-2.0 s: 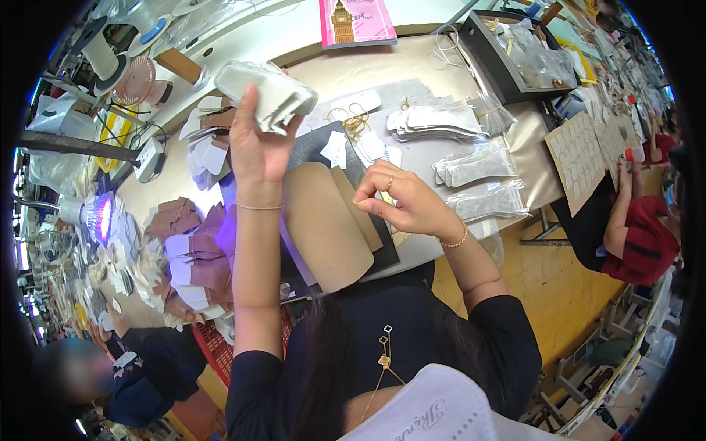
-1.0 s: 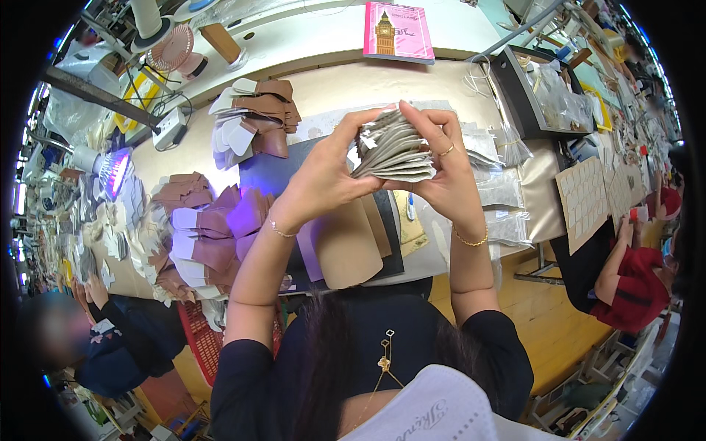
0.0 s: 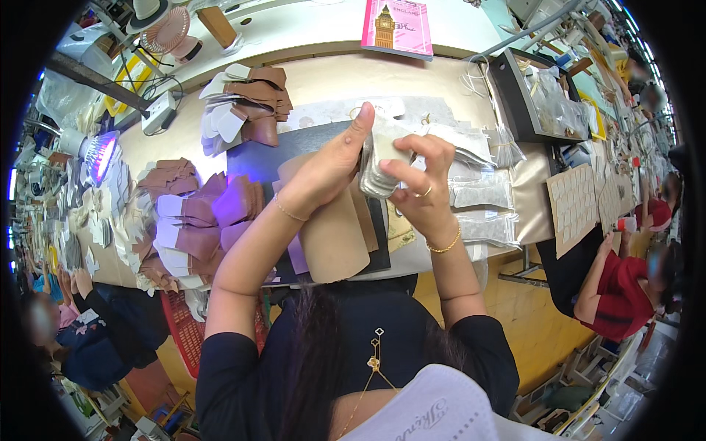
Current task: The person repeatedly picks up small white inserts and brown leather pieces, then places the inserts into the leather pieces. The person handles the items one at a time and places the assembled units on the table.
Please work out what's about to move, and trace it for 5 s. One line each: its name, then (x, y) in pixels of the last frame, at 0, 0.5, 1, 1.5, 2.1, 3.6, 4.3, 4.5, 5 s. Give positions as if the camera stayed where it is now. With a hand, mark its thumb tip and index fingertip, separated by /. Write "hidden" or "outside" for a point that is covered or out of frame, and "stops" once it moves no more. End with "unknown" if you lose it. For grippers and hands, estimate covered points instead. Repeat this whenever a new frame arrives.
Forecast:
thick stack of white inserts: (387, 157) (395, 159) (353, 130) (334, 126) (388, 165) (414, 208) stops
small stack of white inserts: (481, 191) (481, 191) (481, 191) (481, 191) (481, 191) (481, 191) (498, 196) (500, 198) (483, 190)
left hand: (369, 109)/(395, 119) (415, 177)/(399, 105) (351, 98)/(374, 104) (330, 95)/(358, 99) (414, 167)/(412, 147) (410, 236)/(424, 175) (404, 238)/(423, 179) unknown
right hand: (378, 183)/(382, 166) (445, 223)/(480, 190) (401, 197)/(409, 193) (393, 187)/(397, 188) (382, 226)/(391, 222) (485, 203)/(494, 195) (483, 216)/(498, 209) (480, 224)/(492, 218) (487, 193)/(504, 191)

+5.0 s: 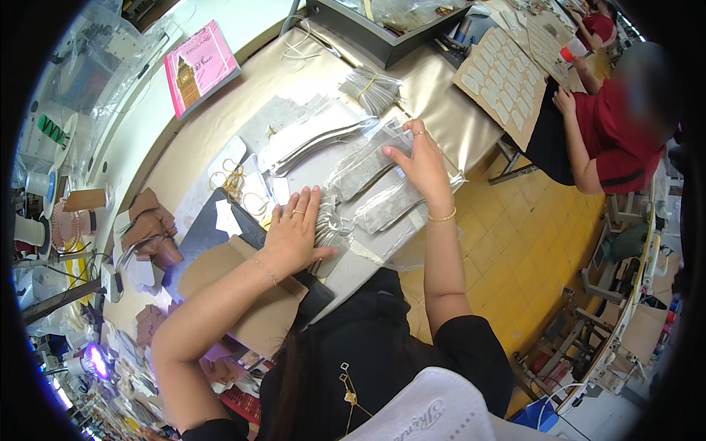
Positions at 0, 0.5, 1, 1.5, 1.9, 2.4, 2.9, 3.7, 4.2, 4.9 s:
thick stack of white inserts: (328, 222) (325, 227) (318, 239) (316, 240) (315, 240) (307, 236) (297, 239) stops
white insert: hidden hidden hidden hidden hidden hidden hidden (335, 247) (317, 244) (252, 266)
left hand: (334, 255)/(313, 189) (334, 245)/(311, 190) (317, 205)/(307, 207) (313, 203)/(305, 209) (314, 203)/(305, 212) (294, 198)/(286, 186) (227, 279)/(195, 250) (171, 322)/(160, 309) (196, 329)/(185, 326) (194, 326)/(192, 328)
right hand: (388, 150)/(406, 132) (385, 159)/(397, 146) (384, 141)/(399, 119) (335, 260)/(330, 237) (337, 260)/(333, 237) (339, 258)/(325, 239) (341, 254)/(326, 251) (354, 260)/(349, 250) (326, 250)/(311, 234) (264, 271)/(260, 255)

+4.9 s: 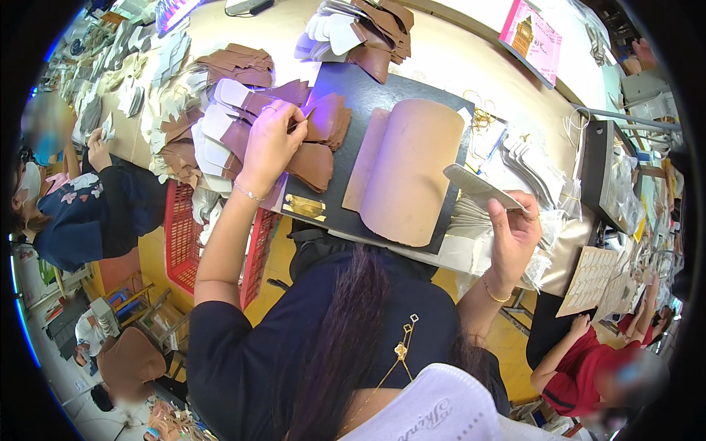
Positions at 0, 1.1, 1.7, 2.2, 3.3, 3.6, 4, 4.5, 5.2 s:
white insert: (483, 189) (430, 202) (425, 202) (418, 199) (429, 73) (420, 91) stops
brown leather piece: (318, 117) (417, 180) (413, 183) (421, 184) (421, 77) hidden hidden hidden hidden
left hand: (304, 123)/(296, 120) (396, 151)/(388, 181) (402, 164)/(390, 186) (394, 183)/(385, 189) (387, 68)/(385, 79) (390, 83)/(375, 79) (309, 102)/(307, 86) (301, 123)/(294, 113) (307, 124)/(297, 117)
right hand: (490, 204)/(502, 196) (455, 202)/(460, 204) (448, 199)/(453, 201) (447, 195)/(468, 192) (497, 237)/(523, 193) (485, 232)/(491, 219) (475, 242)/(470, 225) (475, 239)/(474, 236) (476, 240)/(478, 235)

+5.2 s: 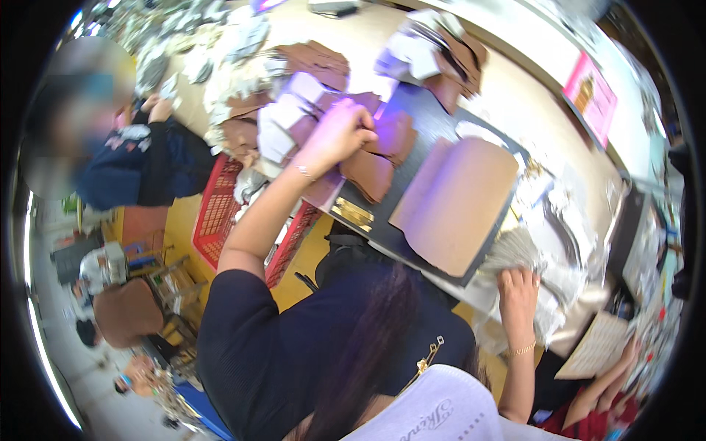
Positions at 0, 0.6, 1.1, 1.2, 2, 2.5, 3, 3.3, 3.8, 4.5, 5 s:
white insert: hidden (508, 269) (525, 255) (535, 256) (465, 229) (465, 229) (464, 225) (481, 215) (477, 140) (481, 131) (481, 131)
brown leather piece: (386, 132) (392, 136) (411, 160) (449, 196) (457, 207) (458, 209) (469, 209) (470, 183) (470, 143) hidden hidden
left hand: (373, 136)/(365, 127) (379, 138)/(373, 132) (406, 161)/(402, 154) (442, 182)/(442, 175) (454, 178)/(438, 207) (451, 198)/(438, 210) (448, 205)/(437, 211) (450, 199)/(439, 204) (450, 119)/(444, 129) (392, 124)/(391, 112) (359, 164)/(359, 150)
right hand: (502, 283)/(505, 279) (508, 277)/(512, 272) (539, 269)/(543, 272) (552, 272)/(552, 273) (487, 229)/(490, 231) (486, 227)/(489, 232) (492, 232)/(515, 229) (427, 269)/(452, 200) (497, 278)/(524, 262) (496, 281)/(495, 266) (496, 280)/(492, 264)

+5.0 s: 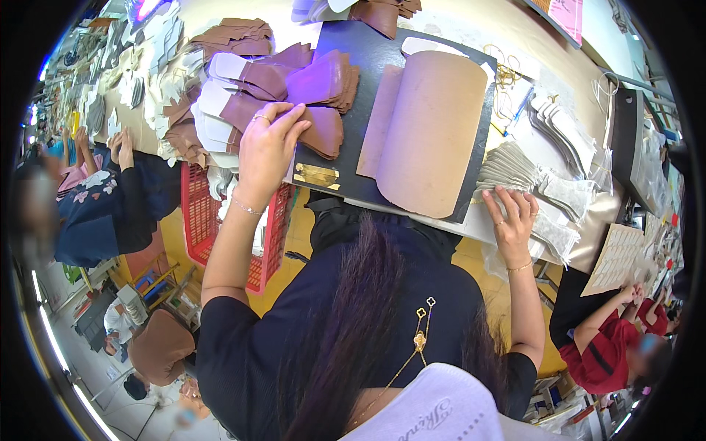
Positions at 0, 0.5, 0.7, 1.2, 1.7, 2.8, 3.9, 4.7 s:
white insert: hidden hidden hidden hidden hidden (486, 189) (508, 184) (444, 168)
brown leather piece: hidden hidden hidden hidden (317, 128) (313, 126) (410, 163) (430, 142)
left hand: (305, 123)/(301, 108) (304, 123)/(303, 109) (304, 122)/(301, 108) (305, 121)/(304, 105) (306, 122)/(302, 114) (298, 124)/(295, 111) (404, 145)/(394, 132) (405, 109)/(403, 148)
right hand: (496, 207)/(486, 191) (495, 209)/(484, 189) (492, 207)/(485, 194) (493, 206)/(486, 192) (496, 206)/(489, 195) (478, 218)/(471, 210) (524, 196)/(535, 185) (471, 162)/(478, 165)

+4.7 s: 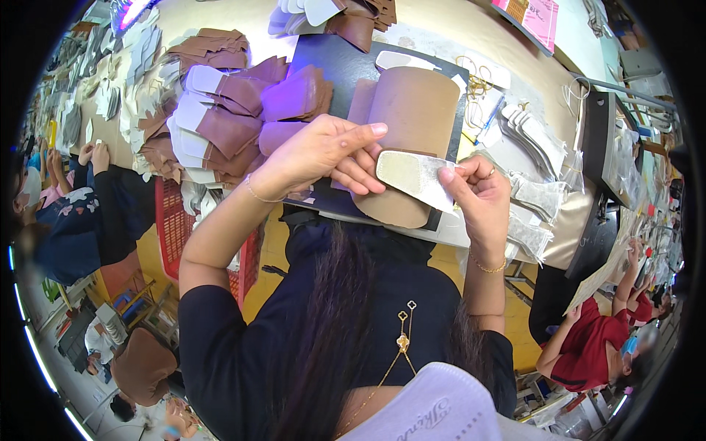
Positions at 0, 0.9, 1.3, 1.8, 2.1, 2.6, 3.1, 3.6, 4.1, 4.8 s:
white insert: (417, 179) (410, 180) (414, 167) (404, 91) (404, 56) stops
brown leather piece: (404, 154) (409, 159) (405, 129) (399, 95) hidden hidden hidden hidden hidden hidden
left hand: (380, 123)/(377, 161) (380, 161)/(374, 165) (378, 159)/(373, 163) (361, 65)/(360, 75) (384, 46)/(372, 51) (290, 81)/(286, 66) (270, 93)/(263, 83) (267, 94)/(261, 84) (267, 93)/(260, 87) (279, 100)/(268, 98)
right hand: (443, 172)/(450, 175) (440, 168)/(459, 169) (373, 245)/(387, 160) (458, 217)/(477, 191) (467, 211)/(463, 194) (468, 204)/(470, 196) (468, 206)/(467, 202) (464, 208)/(468, 208) (460, 207)/(469, 208) (464, 218)/(475, 215)

